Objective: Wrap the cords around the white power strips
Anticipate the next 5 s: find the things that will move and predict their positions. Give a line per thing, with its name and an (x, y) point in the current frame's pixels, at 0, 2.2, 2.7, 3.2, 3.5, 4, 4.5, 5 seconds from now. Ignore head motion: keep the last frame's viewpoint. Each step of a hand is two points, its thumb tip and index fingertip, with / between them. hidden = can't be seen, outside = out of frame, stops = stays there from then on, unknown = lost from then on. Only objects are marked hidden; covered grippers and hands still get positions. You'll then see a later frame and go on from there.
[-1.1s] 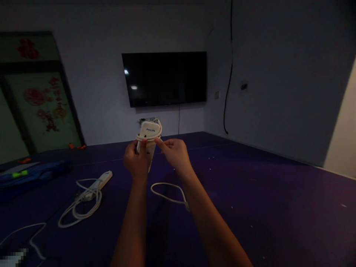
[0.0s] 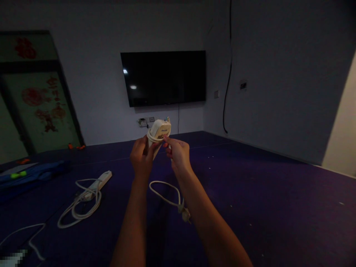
white Philips power strip with cord: (156, 139) (144, 140) (144, 142) (144, 142) (153, 138) (154, 140) (154, 144) (153, 146)
right hand: (163, 134)/(165, 144) (153, 136)/(154, 158) (159, 133)/(155, 152) (149, 142)/(155, 155) (159, 137)/(161, 149) (162, 138)/(163, 146) (160, 139)/(164, 148) (157, 141)/(162, 151)

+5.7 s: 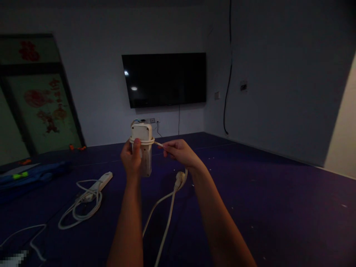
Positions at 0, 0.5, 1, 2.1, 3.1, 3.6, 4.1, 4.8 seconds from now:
white Philips power strip with cord: (143, 150) (144, 147) (153, 146) (169, 139) (182, 135) (185, 134) (181, 135) (155, 149)
left hand: (138, 138)/(141, 141) (148, 142)/(136, 137) (161, 145)/(145, 135) (170, 149)/(163, 128) (180, 178)/(177, 172) unknown
right hand: (162, 147)/(163, 156) (153, 142)/(160, 158) (155, 145)/(160, 155) (173, 132)/(173, 144) (191, 129)/(188, 141) (196, 127)/(191, 140) (190, 128)/(187, 140) (165, 138)/(163, 150)

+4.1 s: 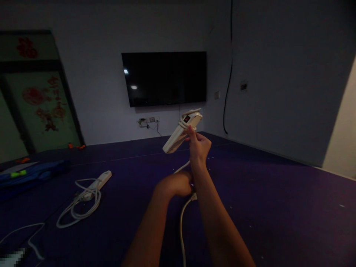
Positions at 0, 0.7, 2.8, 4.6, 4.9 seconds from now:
white Philips power strip with cord: (180, 134) (154, 148) (147, 147) (154, 141) (155, 143)
left hand: (191, 192)/(197, 190) (153, 139)/(162, 147) unknown
right hand: (190, 127)/(186, 140) (164, 137)/(161, 149) (164, 138)/(156, 146) (158, 135)/(165, 144) (158, 135)/(167, 143)

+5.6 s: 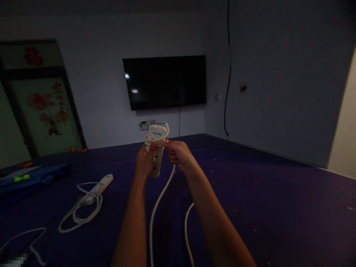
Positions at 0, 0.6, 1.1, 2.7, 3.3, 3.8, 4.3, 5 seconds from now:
white Philips power strip with cord: (156, 149) (144, 149) (140, 148) (148, 146) (142, 149) (141, 148) (140, 147) (146, 142)
left hand: (154, 141)/(157, 141) (132, 137)/(146, 139) (137, 139)/(140, 146) unknown
right hand: (158, 141)/(168, 147) (161, 143)/(157, 142) (154, 148)/(148, 145) (153, 147)/(149, 141) (163, 140)/(160, 143) (160, 144)/(154, 146) (150, 151)/(154, 158) (162, 145)/(160, 152)

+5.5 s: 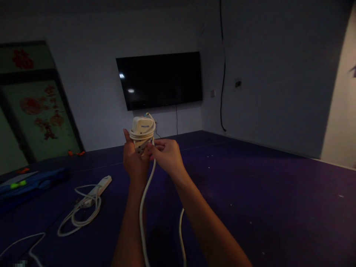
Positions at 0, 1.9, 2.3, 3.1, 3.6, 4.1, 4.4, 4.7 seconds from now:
white Philips power strip with cord: (142, 141) (147, 148) (135, 150) (137, 145) (142, 144) (156, 139) stops
right hand: (148, 146)/(147, 151) (149, 141)/(154, 149) (145, 154)/(148, 152) (142, 142)/(146, 152) (146, 140)/(150, 154) (163, 134)/(166, 145) stops

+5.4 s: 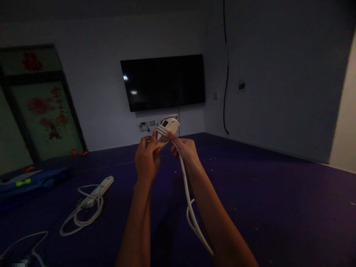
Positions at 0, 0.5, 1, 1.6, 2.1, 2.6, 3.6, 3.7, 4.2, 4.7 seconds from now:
white Philips power strip with cord: (162, 138) (160, 147) (155, 152) (148, 152) (140, 149) (139, 147) (152, 142) (155, 142) (154, 151) (151, 152)
left hand: (161, 145)/(156, 130) (162, 150)/(155, 141) (149, 144)/(150, 147) (139, 140)/(153, 146) (128, 142)/(145, 144) (135, 144)/(142, 143) (162, 146)/(148, 137) (159, 145)/(148, 137) (146, 139)/(156, 148) (149, 141)/(150, 152)
right hand: (167, 131)/(171, 149) (167, 136)/(172, 149) (162, 138)/(168, 150) (162, 142)/(162, 145) (161, 144)/(159, 143) (148, 148)/(145, 149) (157, 135)/(164, 150) (161, 134)/(168, 149) (159, 140)/(168, 150) (154, 143)/(162, 151)

